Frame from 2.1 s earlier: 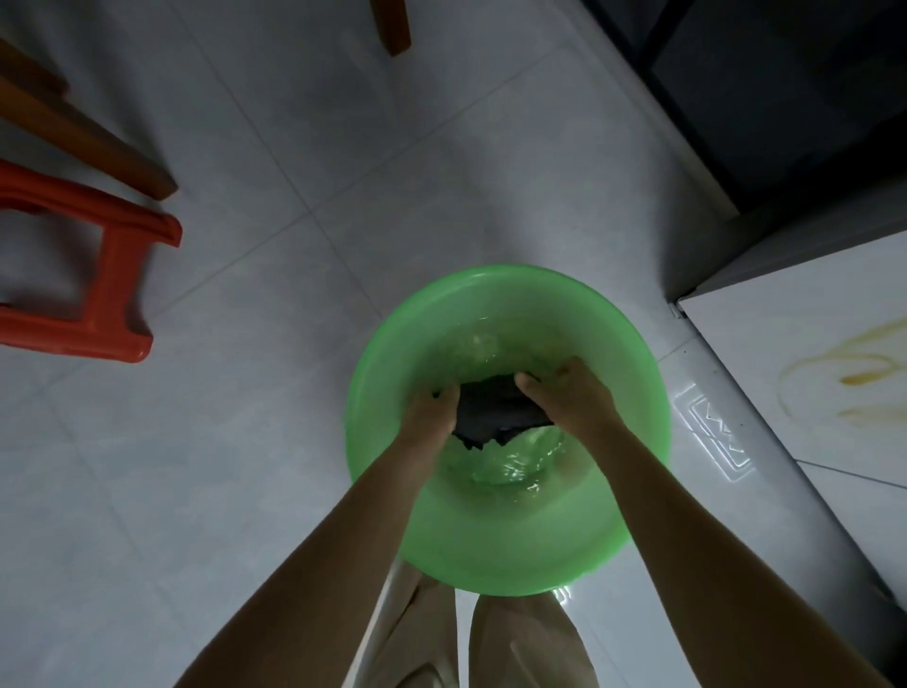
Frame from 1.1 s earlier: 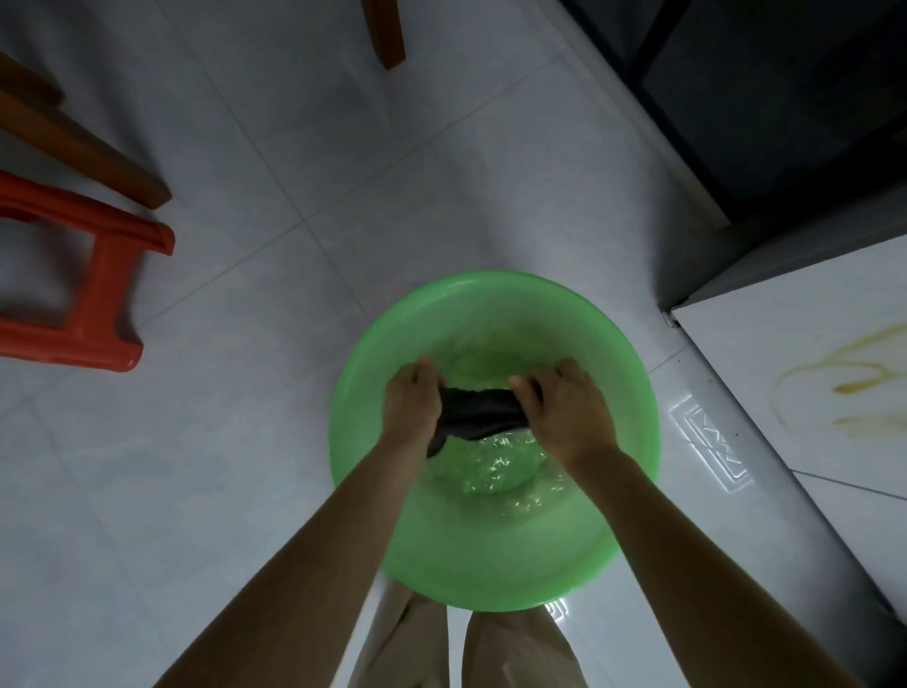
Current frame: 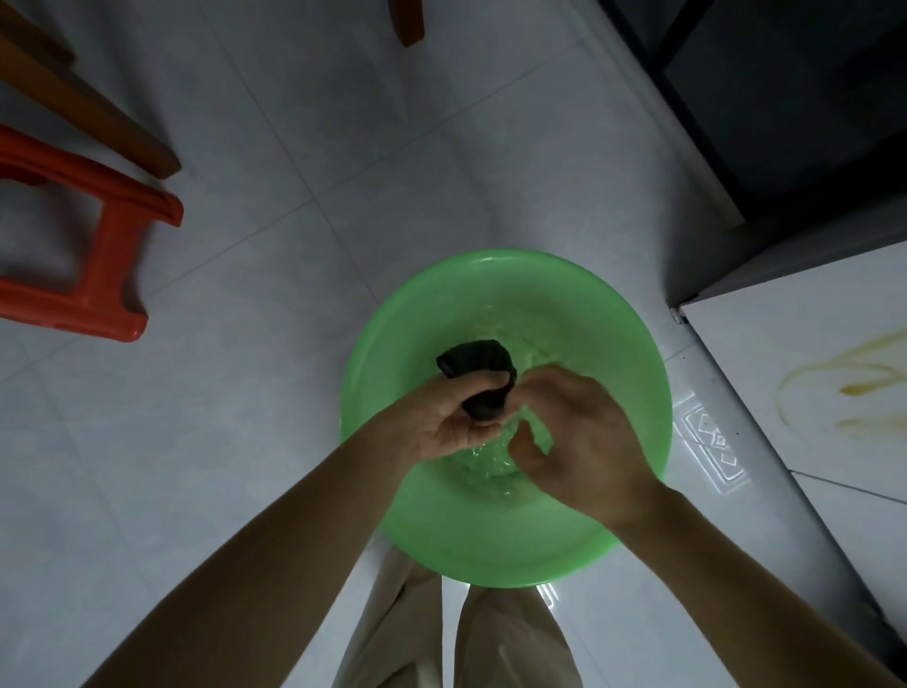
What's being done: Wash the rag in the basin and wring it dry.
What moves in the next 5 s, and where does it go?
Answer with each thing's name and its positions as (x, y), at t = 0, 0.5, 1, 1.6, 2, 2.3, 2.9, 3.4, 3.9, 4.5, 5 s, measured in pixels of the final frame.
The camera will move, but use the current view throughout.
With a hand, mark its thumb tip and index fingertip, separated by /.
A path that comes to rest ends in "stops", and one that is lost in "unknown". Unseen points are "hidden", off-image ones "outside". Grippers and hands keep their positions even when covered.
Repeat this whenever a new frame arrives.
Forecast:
purple and dark gray rag: (480, 372) hidden hidden (491, 422) (547, 451) (623, 544) hidden outside hidden hidden hidden
left hand: (513, 384)/(508, 387) (497, 451)/(491, 436) (504, 411)/(504, 400) (494, 460)/(476, 417) (516, 421)/(507, 358) (621, 442)/(529, 464) unknown
right hand: (522, 429)/(510, 405) (506, 405)/(502, 389) (465, 469)/(504, 468) (512, 430)/(518, 405) (588, 449)/(573, 421) (620, 569)/(656, 491) unknown

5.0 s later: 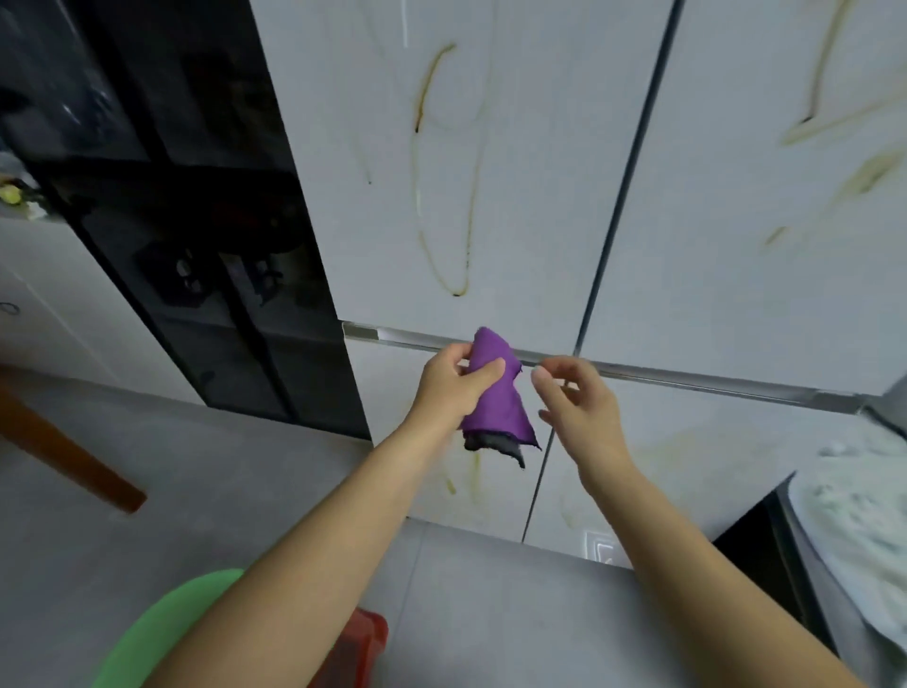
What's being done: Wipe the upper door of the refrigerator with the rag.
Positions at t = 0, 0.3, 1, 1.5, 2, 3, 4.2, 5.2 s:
purple and dark gray rag: (497, 399) (637, 295) outside hidden hidden hidden hidden outside
left hand: (509, 358)/(495, 352) (618, 204)/(622, 226) outside outside unknown
right hand: (535, 366)/(539, 361) (654, 280)/(632, 263) unknown

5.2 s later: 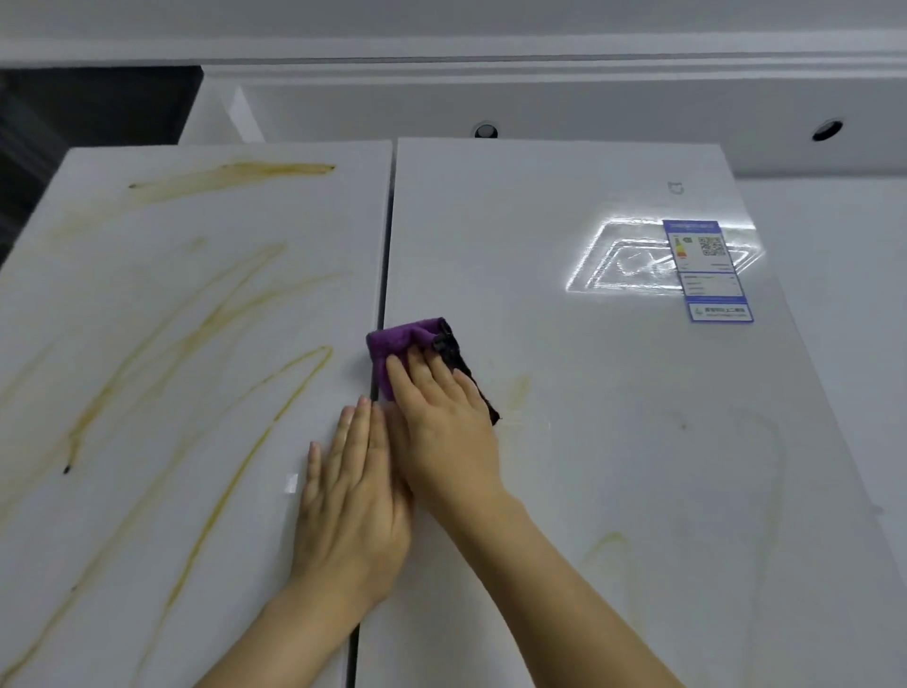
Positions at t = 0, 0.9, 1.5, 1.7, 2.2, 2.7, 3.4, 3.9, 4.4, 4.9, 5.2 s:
purple and dark gray rag: (418, 352) (792, 463) (403, 494) (387, 547) outside outside (401, 597) (500, 574) (884, 657) outside outside
left hand: (394, 471)/(374, 413) (409, 552)/(377, 463) (351, 563)/(340, 486) (328, 589)/(345, 502) (319, 640)/(348, 653) (385, 655)/outside (322, 546)/(313, 521) outside/(378, 601) outside/(368, 638) outside outside
right hand: (397, 399)/(397, 362) (758, 495)/(774, 452) (377, 554)/(381, 502) (372, 616)/(357, 571) outside outside (321, 663)/(362, 577) (467, 626)/(475, 542) outside/(887, 636) outside/(491, 656) outside

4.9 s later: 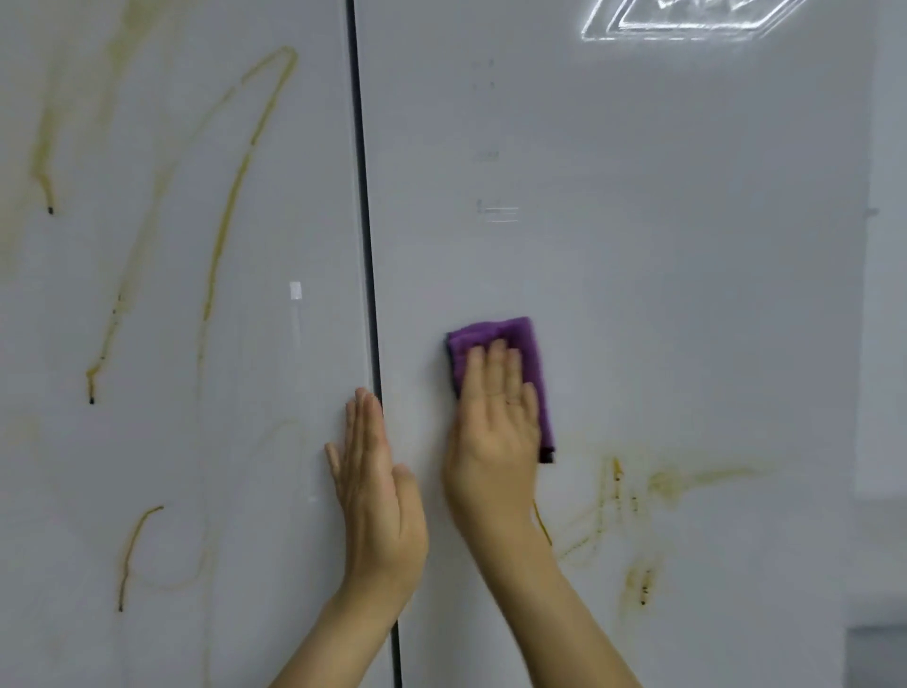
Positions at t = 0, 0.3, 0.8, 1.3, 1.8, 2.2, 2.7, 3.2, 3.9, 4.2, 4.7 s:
purple and dark gray rag: (497, 369) (431, 425) (604, 417) (808, 491) (433, 543) (632, 565) (706, 631) outside outside outside outside
left hand: (393, 465)/(365, 397) (387, 503)/(354, 426) (417, 498)/(392, 423) (418, 548)/(408, 479) (389, 596)/(371, 535) (414, 621)/(387, 558) (411, 616)/(392, 555) (405, 660)/(394, 588) (461, 681)/(422, 622) (478, 687)/(438, 627) outside/(437, 648)
right hand: (477, 407)/(490, 347) (405, 475)/(403, 418) (601, 463)/(595, 404) (764, 515)/(810, 485) (413, 576)/(412, 528) (620, 601)/(612, 547) (659, 651)/(703, 619) outside outside outside outside

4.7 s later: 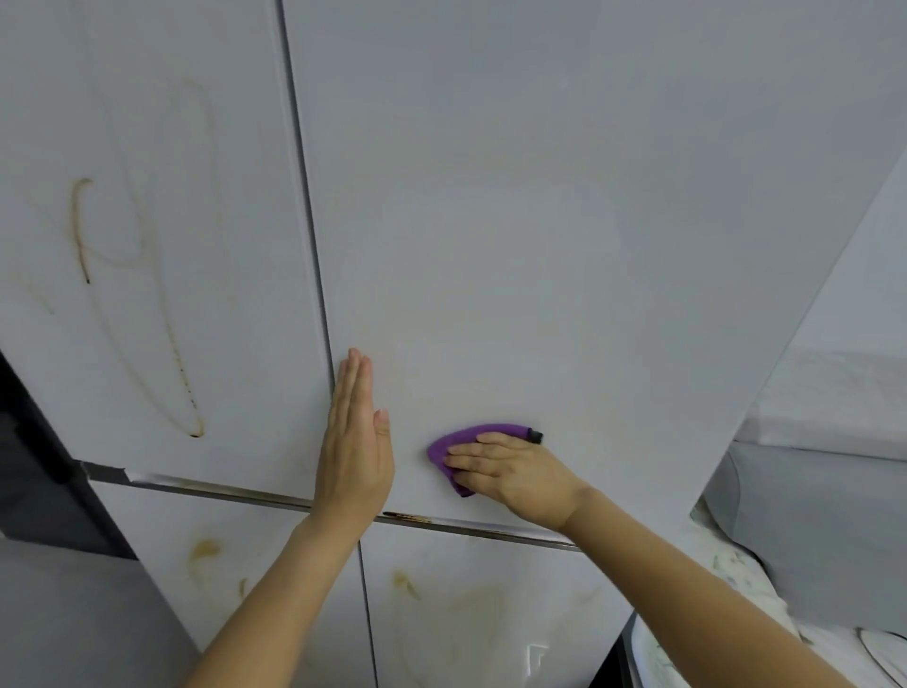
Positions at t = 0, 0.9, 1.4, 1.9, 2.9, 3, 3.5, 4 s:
purple and dark gray rag: (476, 447) (616, 516) (550, 559) (426, 510) (611, 456) (580, 451) (385, 468) outside
left hand: (380, 403)/(364, 353) (419, 426)/(394, 375) (499, 502)/(504, 498) (436, 484)/(431, 468) (607, 467)/(637, 452) (574, 457)/(606, 441) (384, 495)/(387, 444) outside
right hand: (479, 480)/(460, 481) (610, 554)/(606, 561) (561, 580)/(537, 545) (463, 472)/(413, 480) (651, 566)/(631, 570) (641, 570)/(621, 573) (537, 586)/(516, 596) outside

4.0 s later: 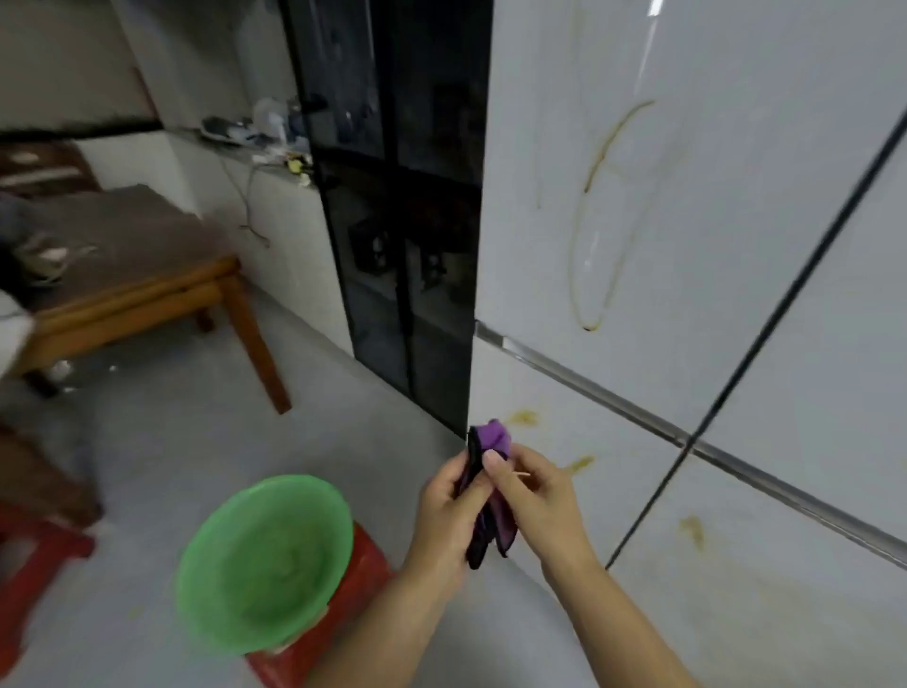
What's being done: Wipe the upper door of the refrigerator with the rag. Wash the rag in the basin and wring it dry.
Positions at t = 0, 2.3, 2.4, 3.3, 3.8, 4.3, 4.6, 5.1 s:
purple and dark gray rag: (490, 485) (271, 568) (271, 576) (270, 559) (240, 542) (270, 558) (279, 583) (262, 542)
left hand: (508, 463)/(504, 446) (259, 556)/(255, 561) (261, 562)/(250, 562) (252, 544)/(260, 555) unknown
right hand: (484, 451)/(484, 469) (276, 568)/(294, 544) (281, 585)/(288, 555) (284, 535)/(308, 523) (214, 550)/(238, 552) (292, 527)/(308, 541) (280, 607)/(284, 554) (265, 549)/(264, 524)

